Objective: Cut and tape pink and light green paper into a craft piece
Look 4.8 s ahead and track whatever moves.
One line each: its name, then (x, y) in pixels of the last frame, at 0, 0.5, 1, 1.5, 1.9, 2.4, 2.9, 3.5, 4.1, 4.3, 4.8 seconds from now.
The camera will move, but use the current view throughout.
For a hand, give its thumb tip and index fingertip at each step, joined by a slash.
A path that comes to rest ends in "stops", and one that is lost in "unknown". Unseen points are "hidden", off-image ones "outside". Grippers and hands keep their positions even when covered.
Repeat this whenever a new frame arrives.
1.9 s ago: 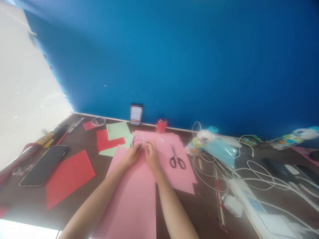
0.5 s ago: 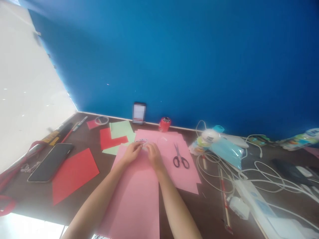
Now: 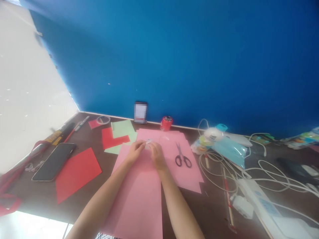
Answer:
white tape roll: (146, 144) (140, 135) (141, 137) (144, 140) (122, 132) (113, 135) stops
narrow pink paper strip: hidden hidden hidden hidden (140, 145) (147, 145) (157, 157) stops
left hand: (145, 143)/(148, 145) (144, 144)/(146, 144) (142, 146)/(146, 147) (146, 146)/(150, 148) (127, 137)/(130, 134) (140, 148)/(145, 143) (152, 156)/(156, 159) (152, 156)/(157, 156) (152, 156)/(156, 152) stops
right hand: (150, 148)/(146, 143) (151, 144)/(147, 143) (148, 144)/(145, 145) (152, 148)/(147, 148) (167, 154)/(167, 145) (159, 159)/(163, 146) (161, 157)/(163, 147) (156, 158)/(155, 158) stops

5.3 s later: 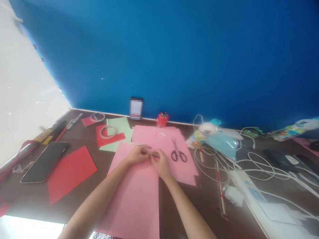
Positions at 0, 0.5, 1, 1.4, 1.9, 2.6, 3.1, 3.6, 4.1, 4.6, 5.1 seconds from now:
narrow pink paper strip: (151, 153) (151, 152) (151, 151) (151, 152) (152, 152) (151, 152) (152, 153) (152, 153) (153, 152) (154, 152) (150, 146)
left hand: (147, 155)/(151, 149) (148, 154)/(151, 147) (148, 154)/(151, 146) (149, 155)/(151, 145) (149, 153)/(150, 156) (150, 152)/(154, 154) (150, 154)/(153, 156) (151, 153)/(153, 156) (148, 153)/(151, 156) (146, 152)/(152, 151) (136, 147)/(142, 143)
right hand: (152, 156)/(151, 153) (152, 154)/(151, 152) (151, 153)/(157, 148) (153, 153)/(155, 147) (156, 152)/(158, 146) (154, 153)/(152, 152) (154, 154)/(151, 154) (155, 154)/(152, 154) (169, 149)/(167, 149) (165, 147)/(163, 147) (158, 147)/(158, 147)

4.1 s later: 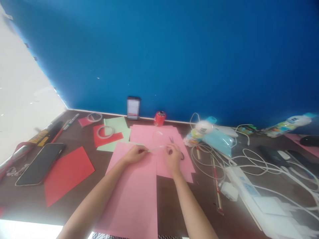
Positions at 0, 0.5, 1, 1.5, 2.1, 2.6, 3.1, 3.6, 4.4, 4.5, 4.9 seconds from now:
narrow pink paper strip: (151, 151) (152, 150) (148, 145) stops
left hand: (146, 152)/(149, 155) (144, 151)/(150, 149) (134, 146)/(140, 142) (135, 147)/(142, 146) (136, 149)/(144, 145) stops
right hand: (166, 147)/(165, 147) (163, 146)/(161, 146) (156, 145)/(156, 146) (153, 146)/(151, 146) (153, 146)/(151, 145) (153, 147)/(151, 146) (153, 147)/(151, 145) (154, 147)/(151, 145) (157, 150)/(152, 145) (156, 150)/(150, 145) (158, 148)/(152, 148)

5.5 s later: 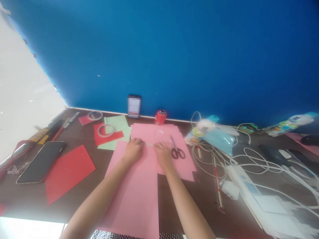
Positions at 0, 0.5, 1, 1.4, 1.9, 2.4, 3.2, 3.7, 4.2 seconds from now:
right hand: (158, 147)/(153, 149) (158, 147)/(153, 148) (158, 147)/(153, 148) (157, 147)/(152, 148) (157, 147)/(152, 147) (158, 147)/(153, 148) (156, 148)/(152, 147) (161, 151)/(152, 142) (164, 152)/(155, 143)

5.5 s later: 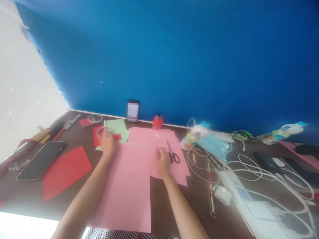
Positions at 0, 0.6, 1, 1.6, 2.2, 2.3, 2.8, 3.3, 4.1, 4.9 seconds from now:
white tape roll: (104, 133) (144, 148) (144, 147) (144, 145) (144, 146) (144, 146) (144, 146) (144, 146) (143, 147) (135, 137)
left hand: (113, 139)/(114, 134) (145, 153)/(148, 151) (147, 154)/(151, 152) (145, 155)/(153, 147) (146, 155)/(153, 150) (146, 155)/(153, 150) (147, 155)/(154, 151) (146, 155)/(152, 154) (144, 156)/(151, 150) (136, 144)/(140, 138)
right hand: (158, 152)/(155, 149) (150, 155)/(149, 144) (152, 153)/(149, 146) (150, 154)/(147, 151) (150, 154)/(147, 153) (150, 154)/(147, 152) (150, 154)/(147, 153) (150, 154)/(147, 154) (149, 154)/(146, 154) (165, 150)/(165, 147)

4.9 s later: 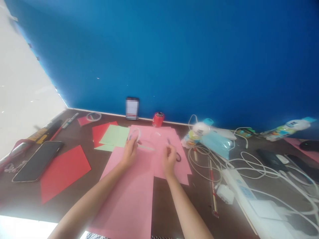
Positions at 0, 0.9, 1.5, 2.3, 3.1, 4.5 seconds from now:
white tape roll: (135, 135) (120, 138) stops
left hand: (136, 143)/(140, 136) (144, 150)/(145, 149) (146, 145)/(148, 146) stops
right hand: (166, 148)/(165, 146) (154, 153)/(156, 141) (155, 150)/(155, 142) (155, 148)/(150, 145) (154, 149)/(148, 144) (152, 147)/(148, 147)

